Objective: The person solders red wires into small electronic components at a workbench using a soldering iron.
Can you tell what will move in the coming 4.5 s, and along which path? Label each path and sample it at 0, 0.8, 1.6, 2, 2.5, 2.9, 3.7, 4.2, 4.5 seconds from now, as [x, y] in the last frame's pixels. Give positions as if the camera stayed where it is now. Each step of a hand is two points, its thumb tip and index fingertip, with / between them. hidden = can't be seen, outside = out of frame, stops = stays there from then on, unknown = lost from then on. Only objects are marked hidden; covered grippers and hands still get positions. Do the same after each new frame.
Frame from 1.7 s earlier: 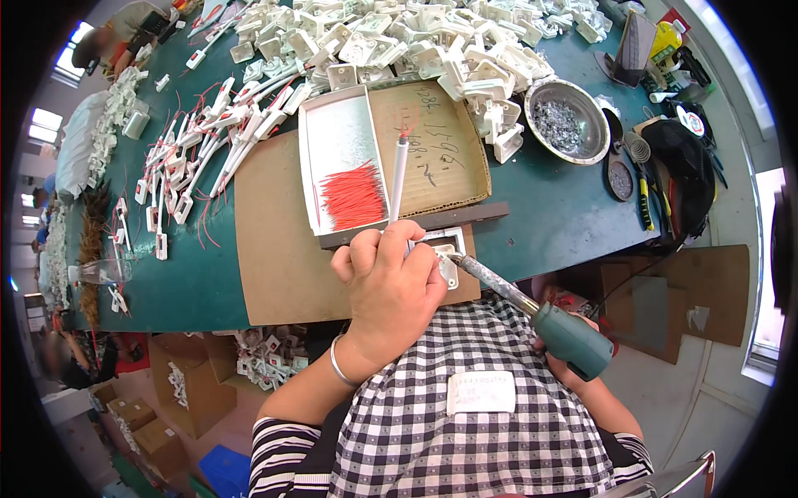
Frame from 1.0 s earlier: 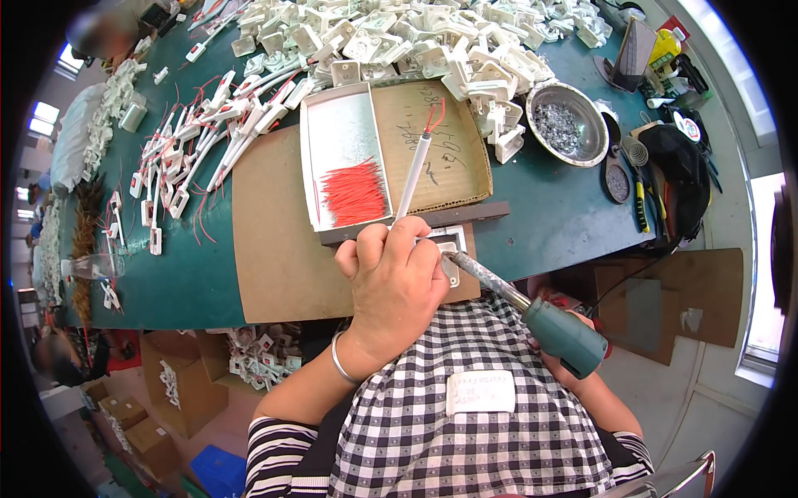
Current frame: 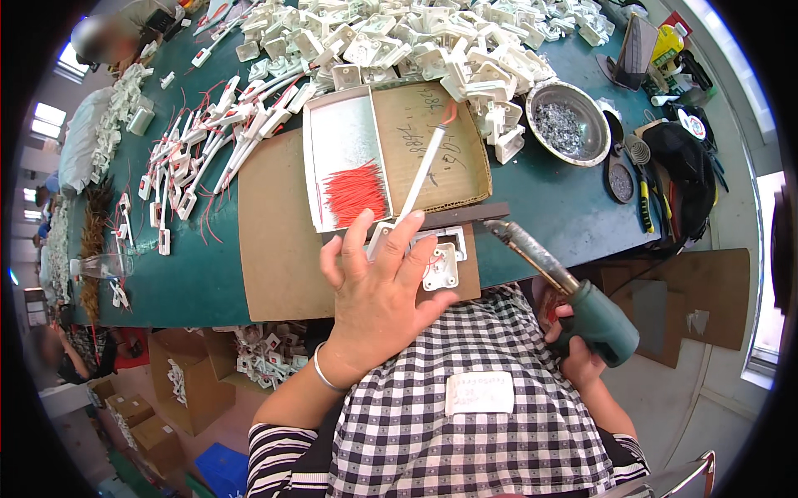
green soldering gun: [583, 299] [594, 247] [612, 257] [615, 262] [601, 255] [607, 254] [603, 239] stops
white switch housing with tube and red wires: [413, 193] [233, 303] hidden hidden hidden hidden hidden hidden hidden
square white plastic base: [439, 268] [174, 338] hidden hidden hidden hidden hidden hidden hidden
square white plastic base: hidden hidden hidden [387, 72] [430, 266] [444, 253] [433, 267] stops
white switch housing with tube and red wires: hidden hidden hidden hidden hidden hidden [229, 145] [338, 219] [371, 213]
left hand: [435, 288]/[428, 246] [184, 385]/[178, 295] [350, 125]/[342, 93] [388, 92]/[373, 76] [426, 294]/[414, 280] [442, 290]/[436, 271] [232, 150]/[233, 150] [337, 213]/[309, 176] [373, 226]/[353, 186]
right hand: [570, 336]/[562, 314] [575, 292]/[570, 265] [596, 297]/[592, 270] [602, 303]/[595, 279] [583, 297]/[584, 262] [591, 298]/[586, 269] [590, 283]/[586, 258] stops

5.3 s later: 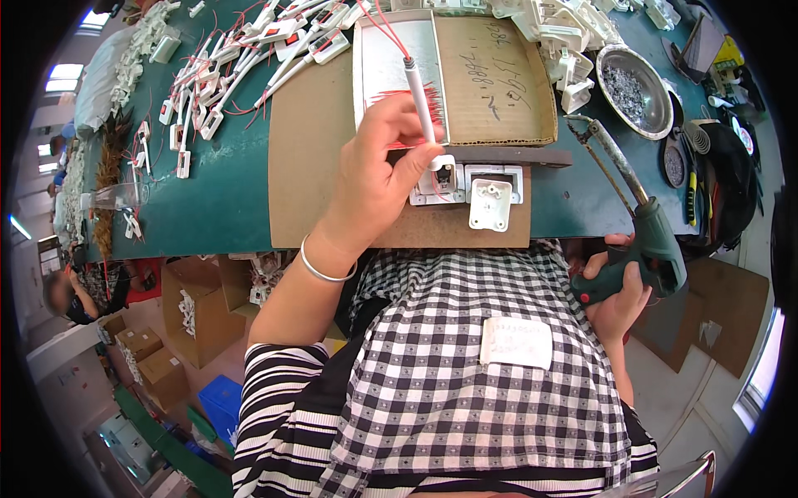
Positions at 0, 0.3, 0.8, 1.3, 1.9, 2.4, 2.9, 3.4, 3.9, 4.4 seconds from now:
green soldering gun: [648, 218] [646, 212] [647, 214] [643, 213] [638, 208] [631, 210] [629, 207] [627, 209] [626, 208] [634, 211]
white switch housing with tube and red wires: [425, 124] [425, 121] [426, 124] [415, 124] [425, 123] [441, 118] [434, 119] [427, 122] stops
left hand: [432, 146]/[421, 104] [416, 175]/[456, 165] [422, 181]/[432, 173] [419, 179]/[431, 172] [418, 180]/[437, 171] [426, 183]/[436, 178] [413, 213]/[417, 203] [423, 188]/[451, 173] [418, 190]/[424, 183] [436, 207]/[438, 206]
right hand: [632, 261]/[633, 228] [631, 256]/[629, 225] [631, 261]/[627, 226] [627, 258]/[623, 225] [624, 255]/[622, 222] [620, 256]/[616, 225] stops

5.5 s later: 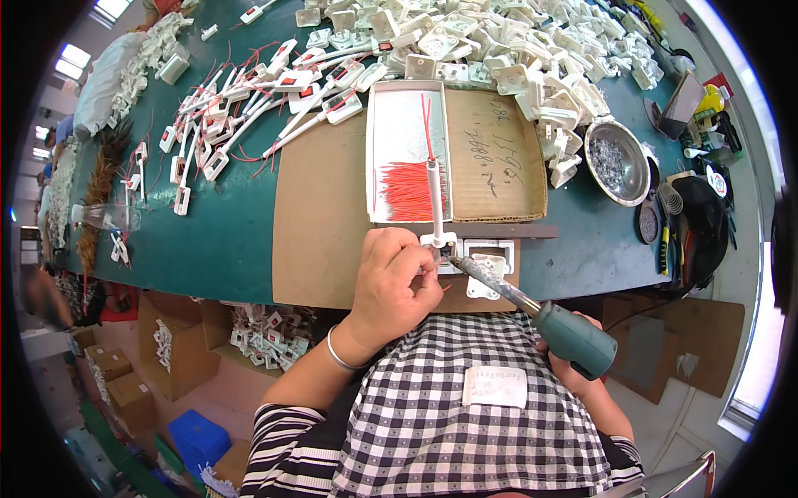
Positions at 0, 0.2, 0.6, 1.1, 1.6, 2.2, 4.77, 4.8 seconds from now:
green soldering gun: [554, 321] [553, 320] [562, 322] [579, 310] [597, 301] [561, 321] [548, 324] [550, 324]
left hand: [426, 271]/[426, 267] [426, 271]/[426, 267] [426, 269]/[426, 265] [422, 270]/[419, 263] [401, 178]/[400, 174] [418, 276]/[419, 277] stops
right hand: [545, 345]/[543, 332] [542, 345]/[542, 330] [550, 343]/[550, 321] [560, 343]/[558, 315] [583, 337]/[575, 306] [546, 341]/[544, 324] [531, 345]/[540, 323] [531, 345]/[540, 323]

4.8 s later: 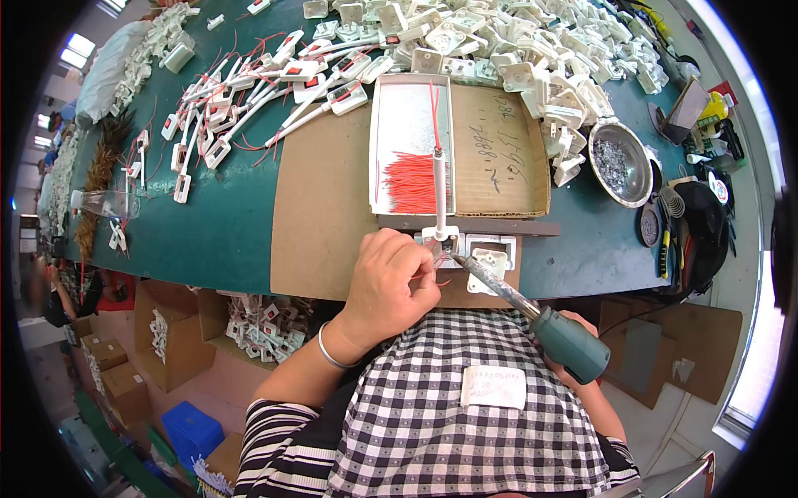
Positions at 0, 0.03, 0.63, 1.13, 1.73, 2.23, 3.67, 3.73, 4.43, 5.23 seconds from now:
green soldering gun: [549, 325] [551, 325] [553, 324] [553, 324] [560, 318] [573, 310] [561, 343] [562, 343] [572, 342] [667, 306]
white switch housing with tube and red wires: [440, 204] [440, 204] [440, 204] [440, 204] [440, 204] [440, 204] [464, 194] stops
left hand: [422, 274]/[421, 272] [422, 274]/[420, 272] [422, 273]/[420, 271] [421, 272]/[421, 271] [402, 268]/[392, 262] [442, 275]/[440, 268] [470, 267]/[471, 267] stops
right hand: [532, 346]/[541, 323] [532, 346]/[541, 323] [541, 342]/[547, 310] [534, 340]/[546, 312] [544, 337]/[546, 316] [559, 328]/[551, 324] [556, 373]/[564, 350] [557, 373]/[565, 350] [557, 372]/[566, 343] [641, 331]/[650, 303]

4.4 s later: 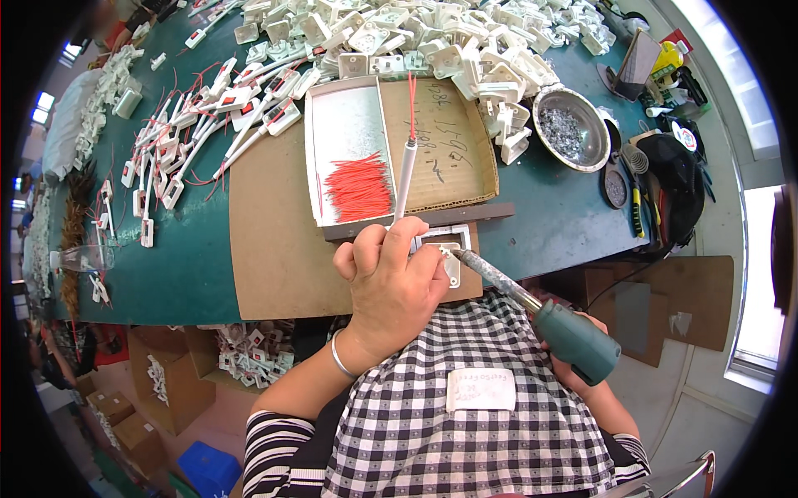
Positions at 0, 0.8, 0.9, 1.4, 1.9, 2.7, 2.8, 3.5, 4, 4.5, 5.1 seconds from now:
green soldering gun: [554, 320] [649, 266] [649, 224] [641, 247] [586, 301] [542, 317] [540, 317] [536, 313] stops
left hand: [432, 264]/[430, 263] [431, 265]/[429, 264] [431, 265]/[429, 264] [390, 299]/[390, 290] [422, 280]/[424, 273] stops
right hand: [544, 353]/[548, 322] [625, 296]/[629, 266] [631, 260]/[640, 234] [621, 285]/[628, 249] [567, 334]/[562, 307] [532, 343]/[532, 322] stops

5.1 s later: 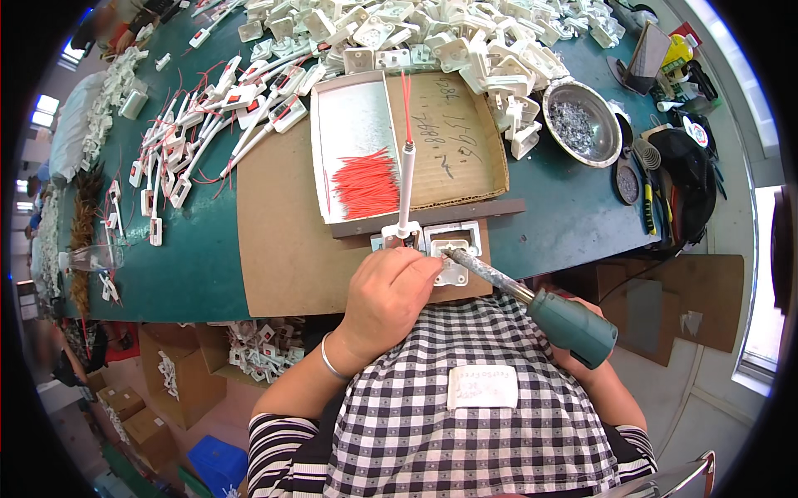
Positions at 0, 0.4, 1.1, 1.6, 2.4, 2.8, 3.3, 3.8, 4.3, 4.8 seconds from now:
green soldering gun: [546, 309] [547, 309] [554, 311] [546, 313] [565, 310] [565, 307] [562, 305] [563, 302] [562, 297] [568, 290]
right hand: [544, 337]/[542, 318] [543, 337]/[541, 318] [547, 341]/[547, 314] [540, 344]/[543, 316] [552, 340]/[551, 309] [558, 326]/[553, 313] [549, 332]/[547, 308] [557, 319]/[551, 312] [550, 319]/[546, 307] [556, 314]/[549, 305]

